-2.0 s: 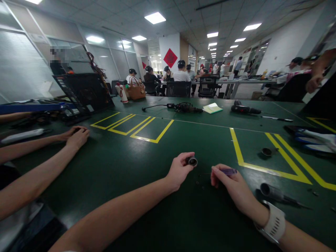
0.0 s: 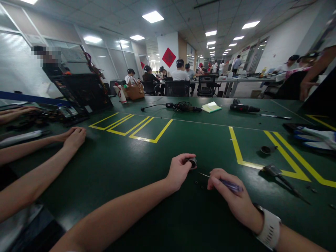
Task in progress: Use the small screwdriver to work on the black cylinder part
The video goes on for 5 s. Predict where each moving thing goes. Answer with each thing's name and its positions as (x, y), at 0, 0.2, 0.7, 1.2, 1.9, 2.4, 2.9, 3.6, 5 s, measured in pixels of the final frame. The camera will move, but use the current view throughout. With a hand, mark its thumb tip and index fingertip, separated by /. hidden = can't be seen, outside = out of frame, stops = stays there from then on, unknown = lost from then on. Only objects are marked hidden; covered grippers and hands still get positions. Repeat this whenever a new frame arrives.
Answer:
small purple-handled screwdriver: (223, 183) (225, 177) (222, 181) (216, 191) (212, 189) (221, 186) (224, 177) (218, 185) (224, 180)
left hand: (194, 162)/(197, 156) (194, 163)/(197, 156) (194, 165)/(196, 155) (195, 166)/(195, 153) (196, 166)/(197, 157) (195, 166)/(197, 158) (194, 168)/(197, 157) (195, 166)/(196, 155) (197, 173)/(199, 157)
right hand: (211, 177)/(211, 189) (213, 171)/(214, 186) (207, 179)/(215, 195) (207, 190)/(204, 194) (205, 186)/(201, 191) (210, 182)/(210, 192) (211, 173)/(216, 187) (210, 181)/(207, 191) (213, 176)/(209, 184)

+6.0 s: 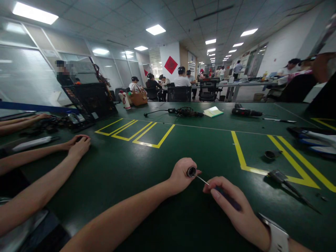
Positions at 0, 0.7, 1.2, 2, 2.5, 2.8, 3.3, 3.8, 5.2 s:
small purple-handled screwdriver: (219, 191) (219, 185) (220, 183) (219, 185) stops
right hand: (211, 189)/(206, 193) (212, 182)/(207, 186) (215, 178)/(209, 181) (213, 182)/(208, 183) (212, 181)/(205, 184) (210, 185)/(205, 187) (213, 182)/(206, 184) (213, 181)/(207, 184) (214, 184)/(208, 186)

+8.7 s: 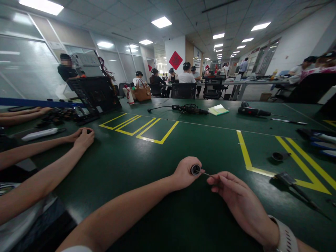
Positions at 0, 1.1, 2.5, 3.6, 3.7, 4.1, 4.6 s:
small purple-handled screwdriver: (222, 179) (222, 177) (226, 184) (226, 185) (225, 188) (223, 177) (224, 180)
left hand: (205, 172)/(198, 173) (196, 166)/(195, 167) (200, 174)/(200, 174) (199, 173)/(199, 173) (198, 173)/(199, 173) (200, 173)/(199, 173) (200, 174)/(199, 174)
right hand: (220, 175)/(216, 178) (221, 172)/(218, 177) (215, 181)/(211, 185) (215, 181)/(210, 184) (214, 182)/(209, 186) (221, 172)/(216, 177) (218, 175)/(215, 181)

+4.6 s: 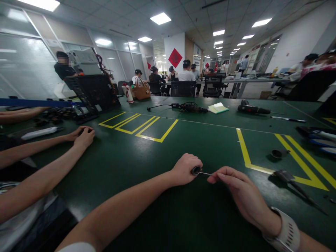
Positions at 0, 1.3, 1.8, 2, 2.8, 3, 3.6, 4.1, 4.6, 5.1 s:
black cylinder part with short shaft: (196, 171) (195, 169) (196, 169) (196, 170) (195, 170) (194, 168) (194, 166) (193, 165) (194, 168) (194, 169)
right hand: (217, 173)/(214, 178) (216, 172)/(212, 177) (218, 174)/(214, 181) (217, 174)/(212, 178) (218, 176)/(217, 185) (218, 176)/(216, 186) (211, 181)/(206, 179) (214, 174)/(208, 175) (216, 172)/(211, 175) (217, 177)/(212, 183)

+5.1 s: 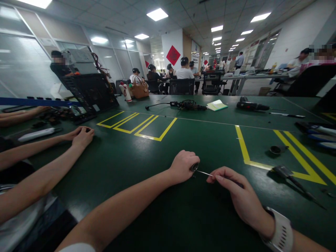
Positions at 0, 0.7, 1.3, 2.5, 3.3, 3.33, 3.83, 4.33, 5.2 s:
black cylinder part with short shaft: (194, 167) (192, 168) (192, 166) (177, 144) (207, 167) (209, 170) (245, 176) (247, 173) (248, 173)
small purple-handled screwdriver: (224, 179) (222, 179) (224, 180) (192, 190) (235, 186) (239, 186) (268, 173) (293, 165) (318, 186)
dark cylinder part with long shaft: (290, 178) (290, 178) (290, 178) (290, 178) (290, 178) (290, 178) (274, 183) (282, 166) (210, 154)
left hand: (194, 166)/(196, 168) (194, 163)/(193, 166) (197, 168)/(194, 167) (187, 143)/(178, 144) (211, 178)/(214, 162) (214, 180)/(217, 165) (253, 188)/(252, 172) (261, 190)/(253, 165) (215, 160)/(216, 152)
right hand: (216, 175)/(211, 180) (214, 175)/(210, 182) (214, 176)/(213, 186) (199, 202)/(187, 205) (248, 198)/(223, 191) (250, 196)/(226, 189) (263, 179)/(255, 173) (276, 171)/(278, 164) (313, 191)/(307, 184)

